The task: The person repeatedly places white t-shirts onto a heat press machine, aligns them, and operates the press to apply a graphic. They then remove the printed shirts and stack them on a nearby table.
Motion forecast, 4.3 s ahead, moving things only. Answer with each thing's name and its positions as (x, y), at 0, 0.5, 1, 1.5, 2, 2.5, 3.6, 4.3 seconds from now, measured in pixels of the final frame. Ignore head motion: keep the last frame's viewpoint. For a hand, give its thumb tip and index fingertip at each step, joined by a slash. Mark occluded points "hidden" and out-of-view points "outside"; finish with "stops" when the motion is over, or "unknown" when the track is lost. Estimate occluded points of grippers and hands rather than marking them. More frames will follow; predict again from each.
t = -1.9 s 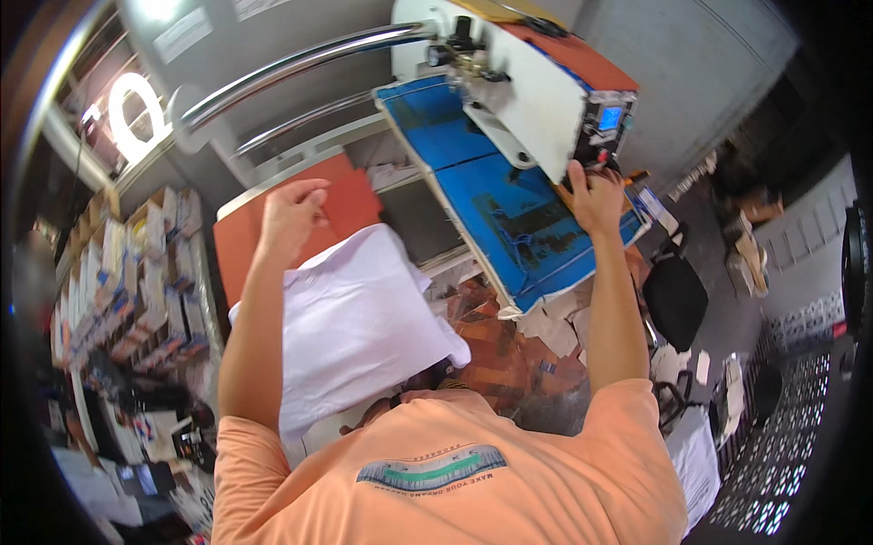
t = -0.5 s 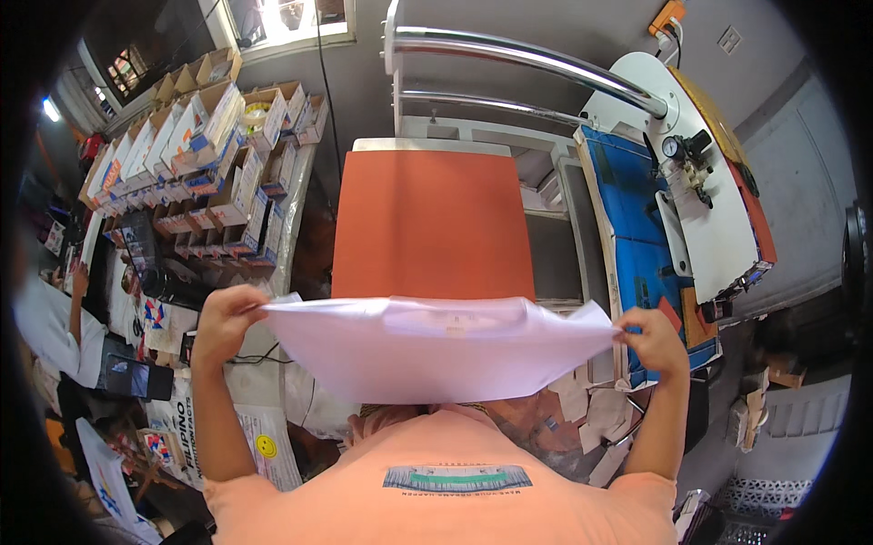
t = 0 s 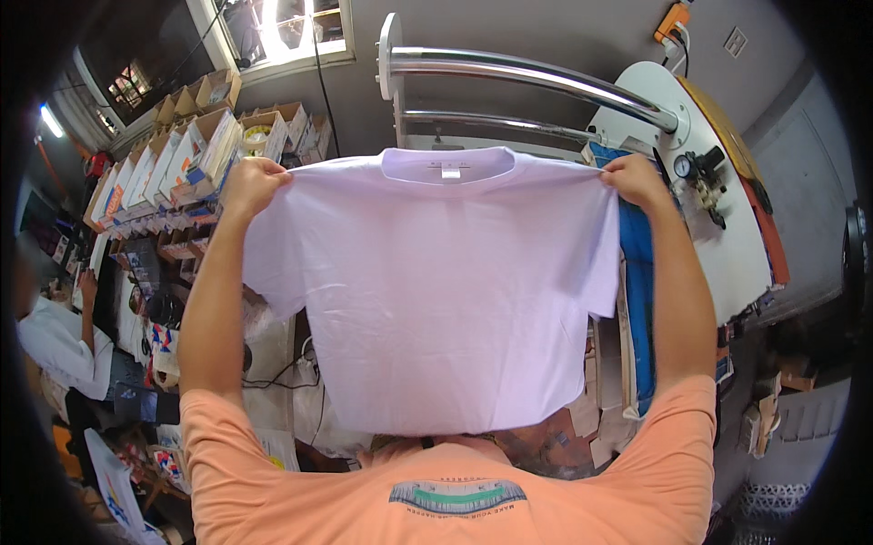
white t-shirt: (439, 286) (430, 285) (435, 301) (436, 308) (424, 311) (434, 294) (430, 290) (435, 282)
left hand: (282, 179)/(277, 178) (326, 165)/(323, 160) (321, 379)/(328, 383) (293, 385)/(299, 385) (299, 379)/(306, 378) (347, 354)/(359, 354) (306, 217)/(315, 213) (339, 283)/(359, 293)
right hand: (606, 180)/(604, 177) (529, 161)/(532, 159) (551, 367)/(545, 366) (570, 368)/(564, 364) (585, 369)/(582, 368) (531, 349)/(516, 356) (566, 228)/(562, 231) (549, 281)/(531, 293)

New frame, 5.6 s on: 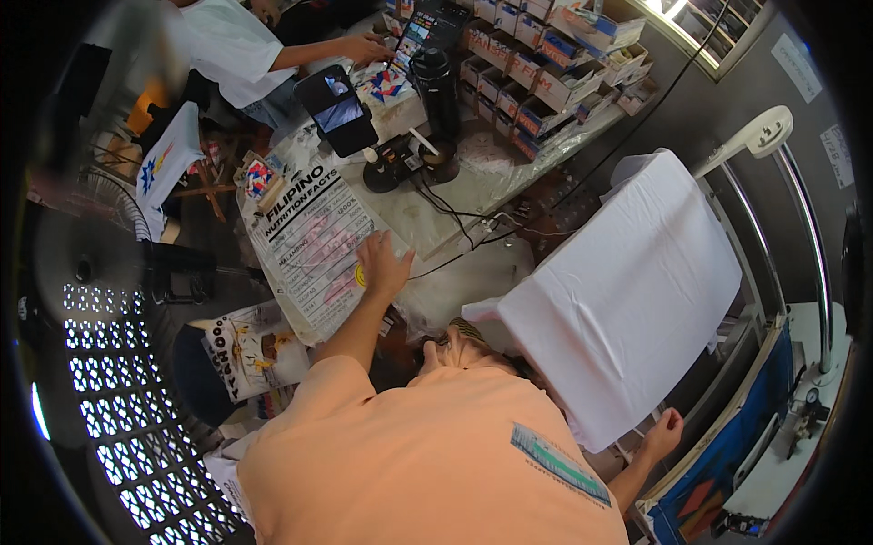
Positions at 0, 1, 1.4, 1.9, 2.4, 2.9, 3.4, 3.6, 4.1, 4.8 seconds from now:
nutrition facts transfer film: (314, 248) (566, 275) (666, 292) (664, 284) (659, 283) (649, 283) stops
left hand: (411, 251)/(396, 234) (575, 389)/(601, 360) (594, 332)/(611, 307) (578, 300)/(594, 284) (564, 286)/(577, 280) stops
right hand: (668, 411)/(669, 411) (600, 312)/(591, 299) (664, 346)/(653, 336) (628, 379)/(644, 372) (624, 383)/(639, 376) stops

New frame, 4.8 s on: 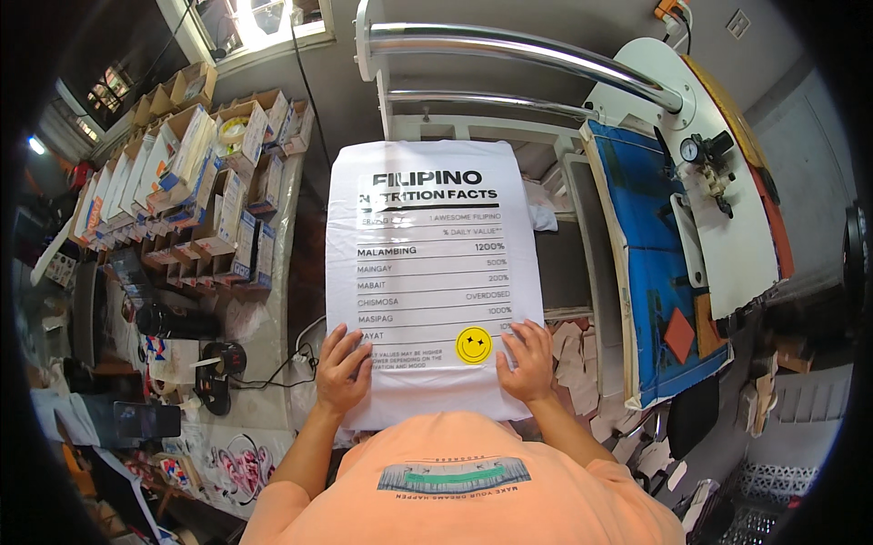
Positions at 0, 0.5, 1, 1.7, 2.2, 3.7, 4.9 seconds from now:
white t-shirt: (431, 279) (431, 279) (434, 275) (424, 275) (427, 272) (432, 283) (428, 307)
left hand: (367, 361)/(368, 347) (367, 359)/(367, 349) (321, 236)/(352, 244) (262, 214)/(273, 205) (253, 210)/(267, 198) (369, 346)/(364, 334) (294, 342)/(293, 328)
right hand: (502, 354)/(506, 337) (503, 351)/(508, 338) (537, 225)/(507, 235) (584, 203)/(568, 192) (587, 197)/(571, 185) (500, 340)/(506, 329) (589, 320)/(590, 313)

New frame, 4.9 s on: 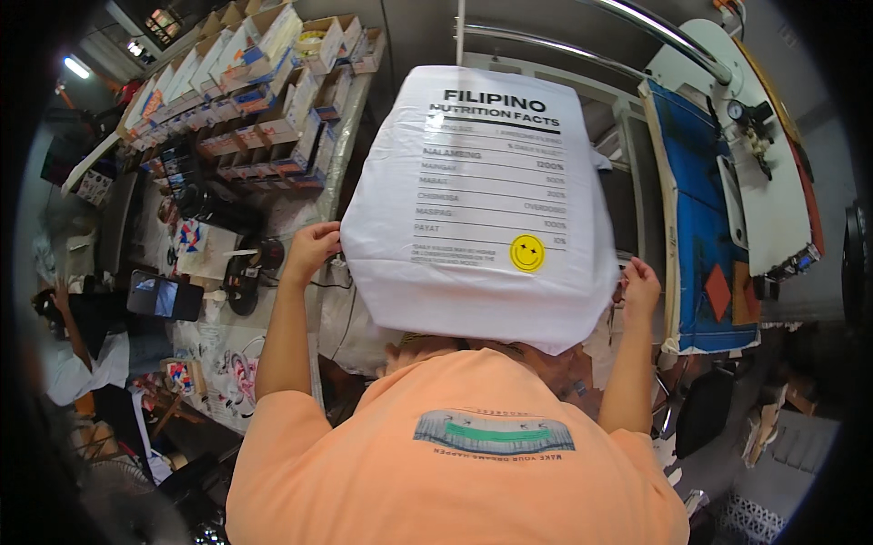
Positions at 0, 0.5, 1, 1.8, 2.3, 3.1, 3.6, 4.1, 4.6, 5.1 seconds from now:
white t-shirt: (484, 211) (480, 335) stops
sliding heat press head with blue plate: (726, 188) (727, 189) (714, 192) (543, 180) (510, 234) stops
nutrition facts transfer film: hidden hidden hidden hidden outside outside outside outside (294, 539) (429, 408)
left hand: (340, 235)/(341, 224) (417, 279)/(420, 261) (433, 282)/(438, 269) (350, 416)/(347, 410) outside outside outside outside outside outside
right hand: (632, 263)/(633, 257) (750, 265)/(761, 277) (732, 281)/(742, 286) (546, 258)/(670, 209) unknown

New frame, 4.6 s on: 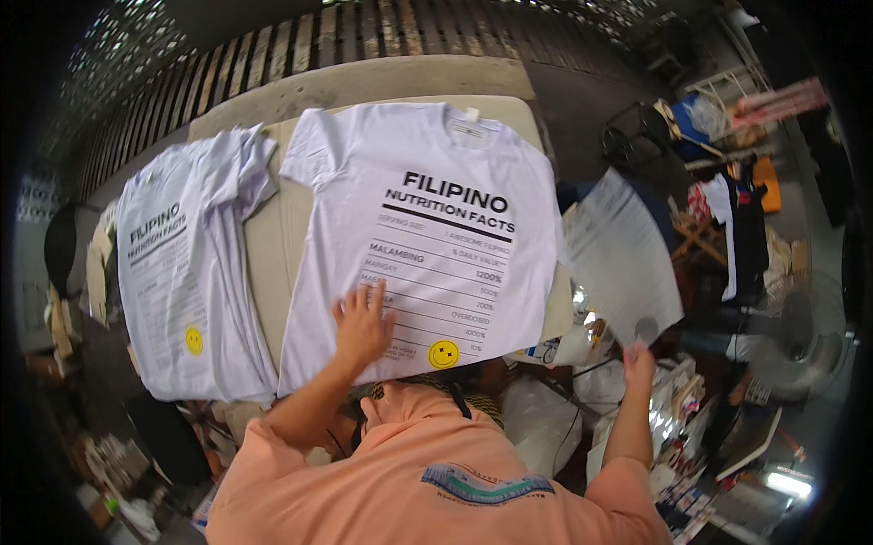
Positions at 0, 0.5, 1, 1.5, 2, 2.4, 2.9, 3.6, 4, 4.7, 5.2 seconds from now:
white t-shirt: (423, 245) (397, 220) (522, 360) (471, 488) outside outside outside stops
nutrition facts transfer film: (621, 259) (507, 484) hidden hidden hidden hidden hidden hidden hidden hidden hidden
left hand: (393, 314)/(384, 281) (388, 118)/(371, 107) (504, 394)/(519, 367) (542, 518)/(546, 502) outside outside outside outside outside outside outside
right hand: (641, 347)/(639, 346) (456, 519)/(457, 514) (497, 461)/(516, 464) (427, 542)/(428, 523) outside outside outside outside outside outside outside

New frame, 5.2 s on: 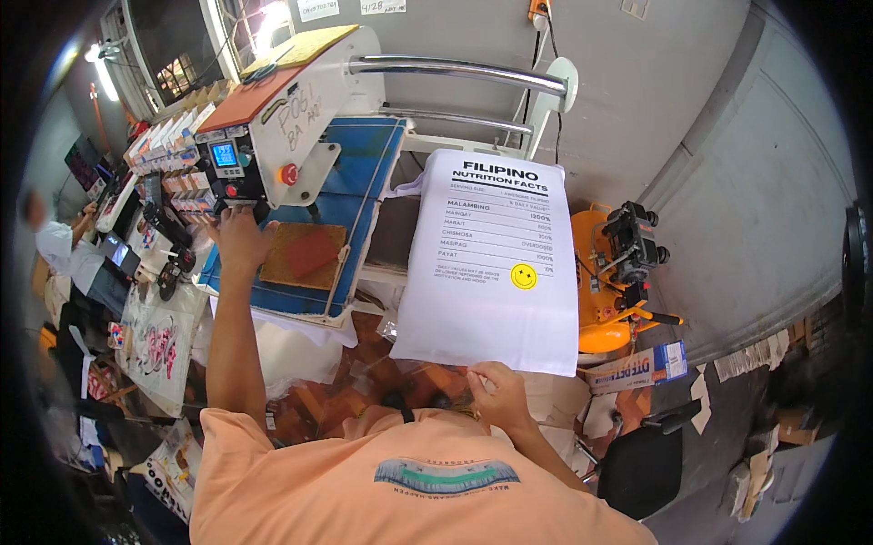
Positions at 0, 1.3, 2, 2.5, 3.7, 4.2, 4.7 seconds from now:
white t-shirt: (307, 327) (336, 242) (278, 240) (117, 416) outside stops
nutrition facts transfer film: hidden (322, 214) (302, 205) hidden outside stops
sliding heat press head with blue plate: (293, 170) (510, 182) (460, 192) stops
bunch of yellow cartoon transfer sheets: (170, 470) (170, 470) (170, 470) (170, 470) (170, 470) (169, 473) (146, 461)
left hand: (277, 226)/(249, 205) (232, 293)/(242, 300) (170, 259)/(179, 258) unknown
right hand: (473, 374)/(474, 368) (592, 205)/(622, 208) (371, 270)/(375, 275) (47, 277)/(48, 275) (275, 412)/(279, 405) (219, 433)/(229, 430) (152, 442)/(149, 439)

